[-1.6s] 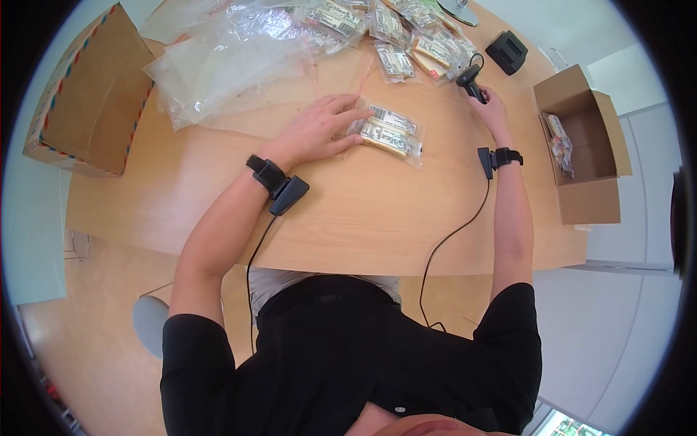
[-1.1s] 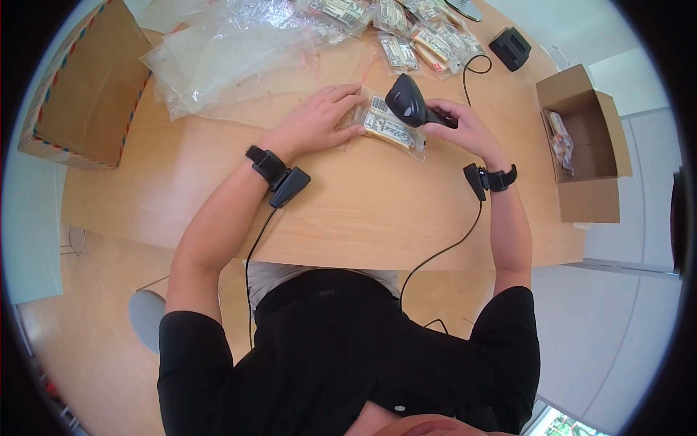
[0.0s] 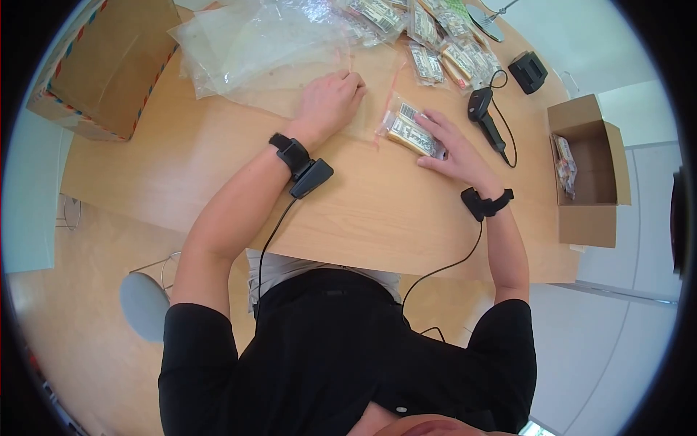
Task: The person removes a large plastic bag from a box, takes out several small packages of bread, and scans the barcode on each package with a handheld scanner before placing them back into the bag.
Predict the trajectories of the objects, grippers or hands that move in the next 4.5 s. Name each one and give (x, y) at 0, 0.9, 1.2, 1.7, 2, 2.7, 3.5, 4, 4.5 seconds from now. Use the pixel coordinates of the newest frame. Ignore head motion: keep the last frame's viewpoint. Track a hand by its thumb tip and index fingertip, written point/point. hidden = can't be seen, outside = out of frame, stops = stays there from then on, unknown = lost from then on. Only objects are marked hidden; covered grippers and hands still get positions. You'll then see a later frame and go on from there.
black handheld barcode scanner: (485, 118) (485, 118) (485, 118) (485, 118) (485, 118) (485, 118) (485, 118) (485, 118) (478, 104)
small wrapped bread package: (412, 130) (369, 56) (317, 58) (300, 41) (283, 38) stops
small wrapped bread package: (426, 63) (426, 63) (426, 63) (426, 63) (426, 63) (426, 67) (419, 86) (405, 103) (401, 97)
clear zip bag with red seal: (318, 87) (302, 78) (298, 75) (299, 69) (298, 71) (315, 64) stops
left hand: (364, 91)/(357, 88) (364, 75)/(361, 74) (370, 77)/(368, 74) (344, 55)/(336, 39) (351, 61)/(330, 37) (348, 76)/(337, 49) (379, 98)/(386, 72) (387, 112)/(395, 87) (384, 108)/(390, 78)
right hand: (426, 155)/(423, 116) (376, 80)/(368, 50) (338, 69)/(327, 38) (327, 64)/(326, 34) (340, 86)/(327, 54) (412, 73)/(417, 56) (435, 108)/(438, 98) (457, 98)/(457, 86) (476, 120)/(482, 98)

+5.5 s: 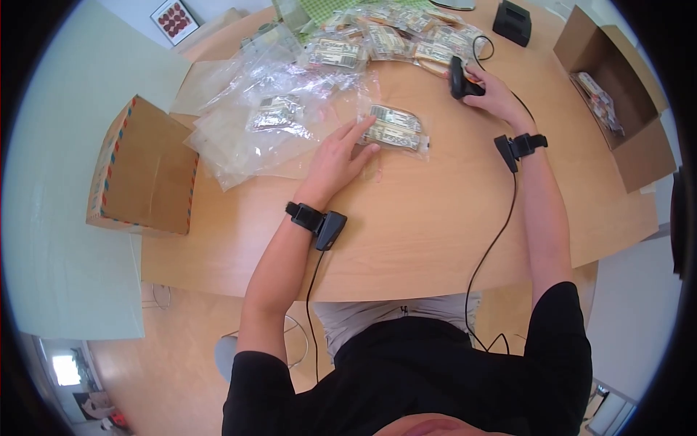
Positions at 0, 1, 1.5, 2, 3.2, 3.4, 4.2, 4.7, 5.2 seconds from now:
black handheld barcode scanner: (464, 83) (438, 101) (438, 101) (438, 101) (438, 101) (438, 101) (470, 88) (433, 76) (411, 92)
small wrapped bread package: (393, 129) (393, 137) (363, 124) (316, 109) (322, 100) stops
small wrapped bread package: (433, 57) (433, 57) (433, 57) (433, 57) (411, 47) (400, 64) (371, 116) (370, 124) (373, 127)
clear zip bag with red seal: (308, 125) (307, 130) (299, 133) (290, 136) (301, 129) stops
left hand: (377, 148)/(373, 119) (346, 132)/(341, 132) (335, 122)/(333, 124) (329, 122)/(329, 119) (337, 127)/(334, 120) (343, 124)/(333, 112) (334, 128)/(339, 114) (333, 132)/(338, 120) (336, 134)/(342, 121)
right hand: (465, 99)/(465, 66) (419, 160)/(400, 125) (381, 141)/(359, 113) (349, 114)/(323, 100) (403, 72)/(399, 53) (420, 70)/(416, 54) (474, 98)/(476, 73) (447, 98)/(436, 69) (428, 114)/(413, 75)

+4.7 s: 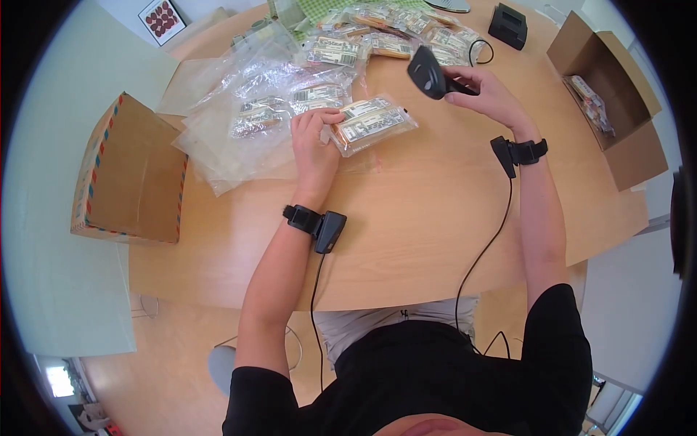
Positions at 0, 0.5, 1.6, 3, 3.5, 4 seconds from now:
black handheld barcode scanner: (436, 76) (414, 91) (444, 92) stops
small wrapped bread package: (370, 123) (374, 127) (378, 124) (287, 139) (278, 152) (274, 154)
clear zip bag with red seal: (296, 129) (296, 129) (296, 129) (286, 130) (285, 136) (286, 139)
left hand: (332, 132)/(339, 119) (336, 133)/(343, 120) (343, 130)/(343, 119) (321, 118)/(315, 118) (321, 118)/(315, 117) (330, 119)/(325, 120)
right hand: (449, 98)/(438, 70) (431, 113)/(416, 75) (421, 94)/(415, 101) (314, 122)/(308, 123) (322, 141)/(309, 130) (333, 146)/(320, 139)

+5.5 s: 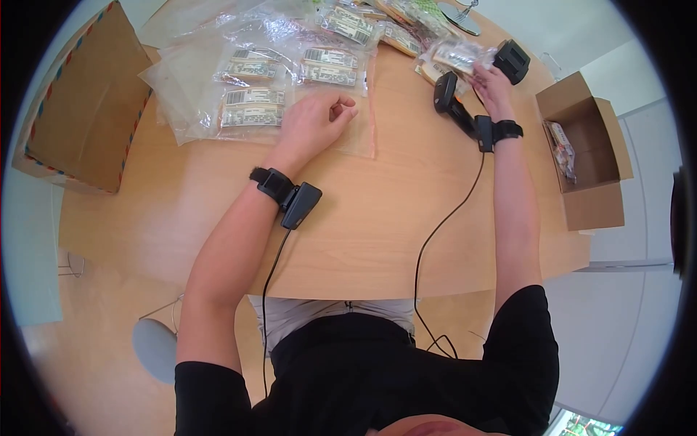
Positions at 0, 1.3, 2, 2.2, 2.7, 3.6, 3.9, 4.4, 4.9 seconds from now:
black handheld barcode scanner: (451, 102) (450, 98) (433, 78) (467, 83) (475, 96) (479, 103) stops
small wrapped bread package: (460, 58) (363, 83) (372, 88) (375, 88) (380, 94) (414, 85) (398, 103) (338, 117) (298, 113)
clear zip bag with red seal: (294, 96) (294, 96) (294, 96) (294, 96) (294, 96) (294, 90) (289, 87) (272, 90) (266, 92)
left hand: (352, 111)/(345, 105) (349, 106)/(332, 59) (354, 114)/(343, 62) (355, 114)/(346, 63) (356, 121)/(352, 71) (348, 117)/(341, 104) (339, 91)/(334, 91) (343, 94)/(338, 95) (345, 96)/(339, 98)
right hand: (475, 61)/(475, 63) (453, 118)/(455, 93) (440, 101)/(439, 75) (464, 98)/(471, 84) (473, 110)/(479, 97) (440, 83)/(433, 86) (429, 94)/(419, 96) (357, 108)/(350, 107) (373, 78)/(373, 82)

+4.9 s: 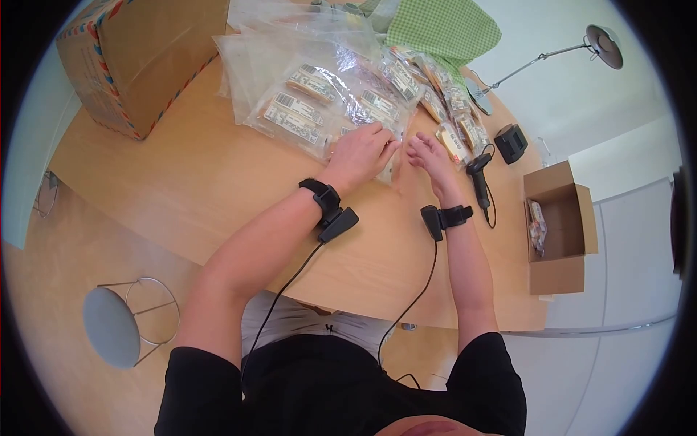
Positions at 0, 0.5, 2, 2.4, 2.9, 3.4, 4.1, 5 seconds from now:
small wrapped bread package: (313, 84) (313, 84) (516, 202) stops
small wrapped bread package: (376, 108) (376, 108) (520, 231) (521, 230) (521, 236) stops
small wrapped bread package: (293, 117) (293, 117) (504, 195) stops
small wrapped bread package: (351, 144) hidden (505, 231) (505, 228) (509, 234) stops
small wrapped bread package: (451, 144) (451, 144) (451, 144) (451, 144) (451, 144) (451, 144) (452, 144) (439, 166)
clear zip bag with red seal: (334, 116) (338, 116) (510, 216) (511, 215) (513, 220) stops
clear zip bag with red seal: hidden hidden (333, 90) (319, 92) (336, 111) (345, 160) (328, 115) (344, 153)
left hand: (396, 144)/(388, 144) (401, 146)/(397, 142) (388, 143)/(388, 116) (335, 120)/(334, 96) (342, 135)/(340, 131) (369, 163)/(352, 144) (355, 129)/(352, 95) (414, 183)/(426, 162)
right hand: (414, 135)/(409, 137) (400, 121)/(391, 131) (519, 236)/(516, 236) (513, 226)/(523, 233) (472, 191)/(452, 192) (463, 190)/(447, 192) (441, 163)/(448, 152) (479, 170)/(488, 161)

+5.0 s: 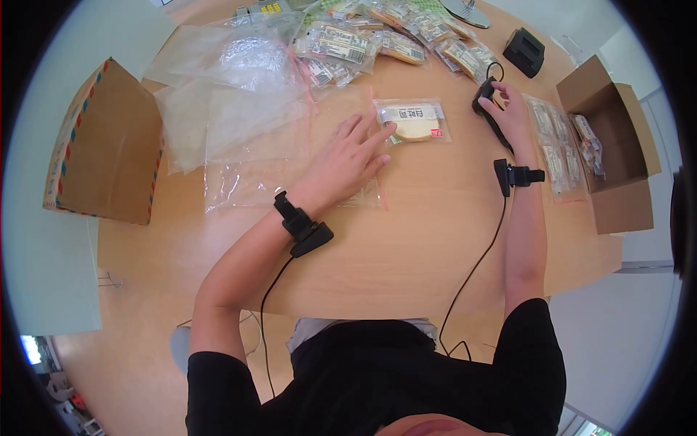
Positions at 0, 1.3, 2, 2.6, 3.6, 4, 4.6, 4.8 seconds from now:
black handheld barcode scanner: (488, 107) (465, 86) (417, 115) (473, 100) (462, 109) stops
small wrapped bread package: (413, 121) (411, 133) (394, 150) (406, 172) (405, 159) (331, 137) (293, 123) (292, 122)
left hand: (384, 157)/(390, 125) (370, 120)/(365, 121) (363, 130)/(355, 108) (379, 150)/(377, 125) (344, 139)/(335, 139) (360, 158)/(353, 154) (347, 141)/(329, 113) (351, 143)/(325, 108)
right hand: (482, 101)/(491, 86) (468, 106)/(466, 75) (431, 139)/(421, 102) (469, 117)/(481, 89) (426, 183)/(411, 140) (364, 164)/(338, 131) (358, 161)/(339, 137) (357, 161)/(338, 139)

